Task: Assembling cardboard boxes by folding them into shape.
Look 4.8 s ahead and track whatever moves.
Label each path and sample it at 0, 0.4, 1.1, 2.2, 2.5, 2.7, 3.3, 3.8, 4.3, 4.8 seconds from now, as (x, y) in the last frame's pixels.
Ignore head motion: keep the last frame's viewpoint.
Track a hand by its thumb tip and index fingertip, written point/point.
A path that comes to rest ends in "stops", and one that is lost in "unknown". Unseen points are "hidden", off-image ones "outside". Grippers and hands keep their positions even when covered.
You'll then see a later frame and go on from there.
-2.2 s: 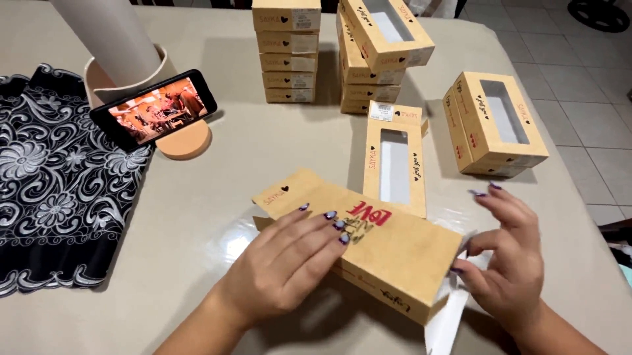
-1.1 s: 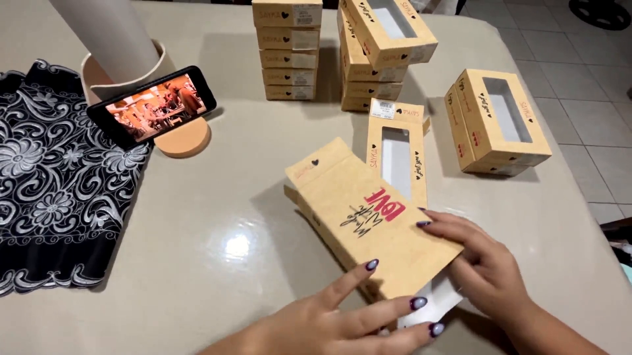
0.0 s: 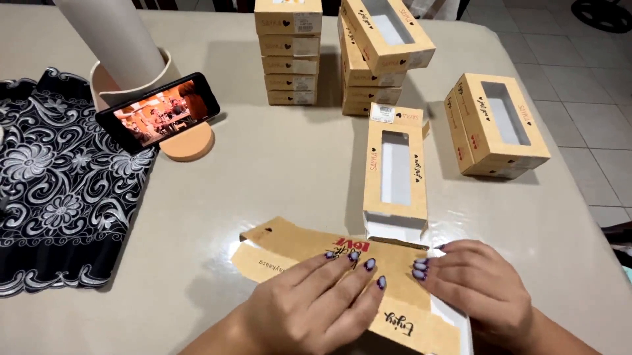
tan cardboard window box: (351, 281) (386, 207) (380, 216) (329, 204) (332, 206) (341, 202) (383, 196) (415, 170) (397, 168) (325, 227)
tan cardboard window box: (396, 170) (396, 170) (396, 170) (396, 170) (396, 170) (396, 170) (396, 170) (396, 170) (391, 244) (353, 193)
left hand: (377, 293)/(372, 290) (342, 254)/(328, 228) (324, 238)/(333, 230) (304, 216)/(278, 175) (321, 229)/(285, 183) (326, 231)/(286, 180) (353, 264)/(337, 196) (357, 267)/(361, 226) (382, 256)/(361, 191) (335, 262)/(299, 203)
right hand: (445, 302)/(423, 282) (456, 235)/(458, 208) (527, 215)/(449, 207) (431, 236)/(417, 227) (399, 271)/(389, 233) (407, 266)/(403, 250) (428, 268)/(425, 222) (448, 219)/(434, 201) (423, 228)/(433, 180) (411, 301)/(387, 219)

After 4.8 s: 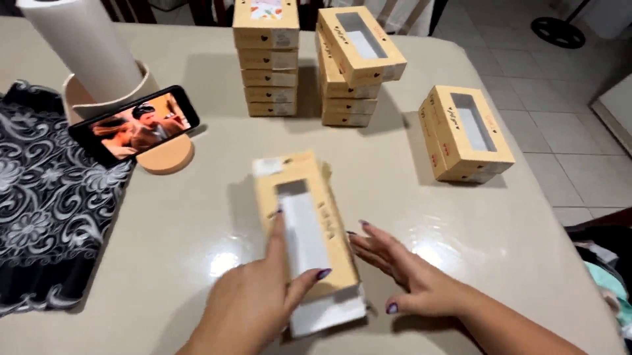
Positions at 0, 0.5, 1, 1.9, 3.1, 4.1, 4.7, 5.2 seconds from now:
tan cardboard window box: (306, 237) (288, 239) (253, 191) (233, 185) stops
tan cardboard window box: (331, 202) (322, 219) (290, 181) (266, 178) stops
tan cardboard window box: (472, 126) (470, 126) (472, 138) (342, 221) (383, 248) (383, 276) (371, 266) (369, 272)
left hand: (316, 271)/(279, 214) (370, 315)/(380, 288) (311, 282)/(325, 264) (279, 246)/(284, 199) (302, 267)/(301, 211) (322, 302)/(330, 305) (307, 254)/(299, 233) (294, 263)/(319, 242)
right hand: (390, 306)/(366, 227) (462, 181)/(480, 150) (473, 175)/(505, 163) (420, 230)/(409, 194) (463, 195)/(439, 185) (451, 210)/(427, 203) (444, 205)/(421, 201) (444, 213)/(427, 204)

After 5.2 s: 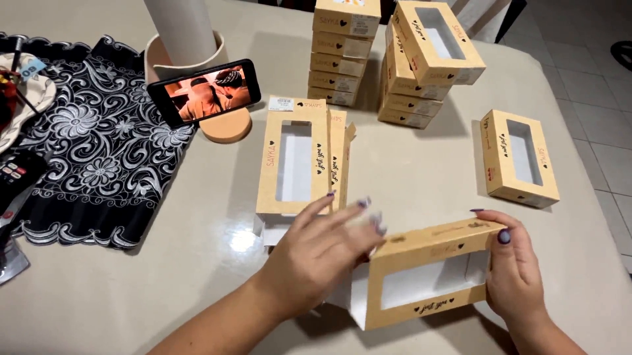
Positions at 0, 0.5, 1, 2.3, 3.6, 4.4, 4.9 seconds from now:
tan cardboard window box: (425, 274) (454, 236) (435, 262) (407, 269) (439, 210) (391, 231) (392, 231)
left hand: (351, 250)/(378, 234) (374, 272)/(368, 264) (391, 333)/(385, 304) (320, 213)/(332, 208) (308, 245)/(300, 222) (386, 266)/(397, 256) (385, 263)/(397, 255)
right hand: (503, 231)/(484, 218) (535, 213)/(508, 206) (502, 223)/(472, 217) (482, 254)/(468, 225) (499, 278)/(514, 238) (465, 283)/(489, 275) (469, 280)/(501, 281)

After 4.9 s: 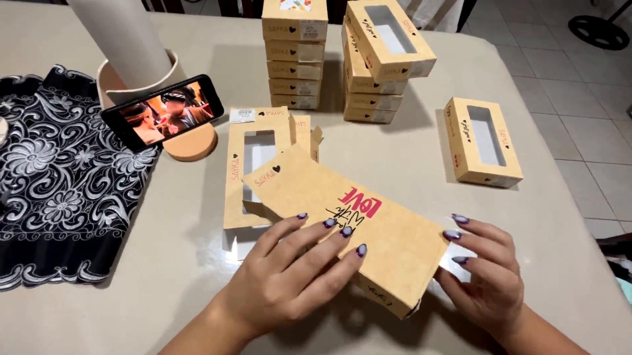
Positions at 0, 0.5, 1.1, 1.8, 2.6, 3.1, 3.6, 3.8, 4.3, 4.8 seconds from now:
tan cardboard window box: (355, 232) (351, 227) (350, 225) (353, 232) (339, 213) (361, 243) (372, 253) (370, 256) (368, 248) (377, 239)
left hand: (344, 266)/(355, 257) (352, 273)/(361, 263) (341, 258)/(351, 247) (343, 260)/(357, 249) (322, 272)/(349, 241) (351, 274)/(363, 261) (357, 287)/(376, 271) (364, 292)/(381, 275) (366, 288)/(372, 282) (360, 299)/(379, 281)
right hand: (438, 268)/(466, 266) (424, 273)/(443, 266) (448, 279)/(475, 279) (453, 287)/(459, 278) (474, 326)/(449, 286) (438, 296)/(431, 283) (444, 344)/(442, 306) (449, 316)/(448, 312) (453, 256)/(459, 257) (456, 260)/(434, 239)

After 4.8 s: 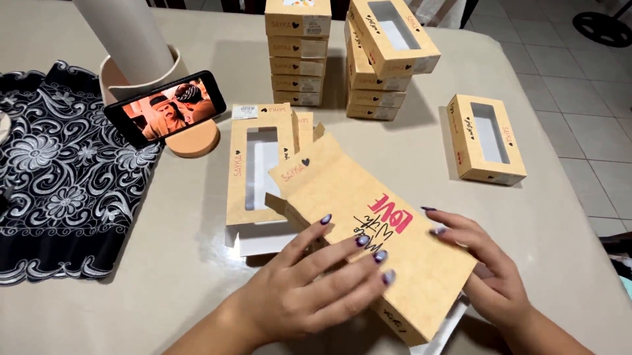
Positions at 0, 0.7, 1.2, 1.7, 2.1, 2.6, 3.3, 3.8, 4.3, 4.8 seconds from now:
tan cardboard window box: (380, 237) (396, 208) (405, 203) (408, 192) (386, 199) (397, 223) (423, 277) (357, 212) (266, 168) (282, 164)
left hand: (363, 297)/(382, 279) (407, 342)/(438, 324) (381, 298)/(330, 303) (385, 319)/(341, 287) (368, 282)/(350, 226) (368, 283)/(367, 260) (345, 273)/(369, 236) (303, 224)/(297, 179) (225, 181)/(217, 158) (246, 175)/(241, 158)
right hand: (459, 258)/(437, 238) (477, 258)/(453, 226) (458, 273)/(457, 251) (458, 271)/(456, 253) (439, 311)/(438, 271) (430, 273)/(412, 251) (474, 313)/(455, 299) (440, 259)/(456, 242) (435, 260)/(426, 253) (465, 207)/(474, 182)

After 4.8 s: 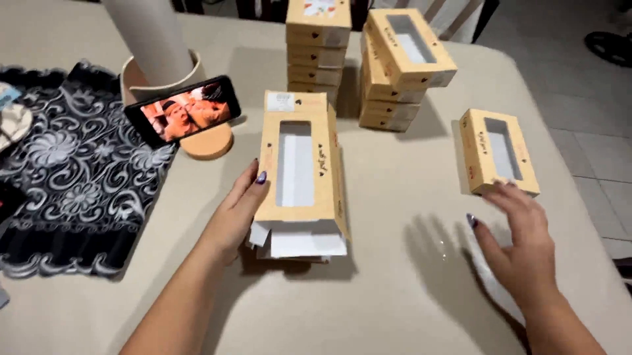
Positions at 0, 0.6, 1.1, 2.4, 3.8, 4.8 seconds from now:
tan cardboard window box: (298, 170) (337, 138) stops
tan cardboard window box: (499, 153) (497, 154) (459, 201) (584, 161) (395, 220) (405, 225)
left hand: (261, 179)/(255, 162) (229, 172)/(235, 158) (222, 178)/(229, 166) (334, 229)/(340, 213) (312, 229)/(325, 196) (323, 247)/(329, 208)
right hand: (479, 221)/(488, 196) (482, 207)/(501, 179) (475, 217)/(499, 203) (515, 240)/(622, 189) (456, 241)/(450, 217) (465, 237)/(461, 208)

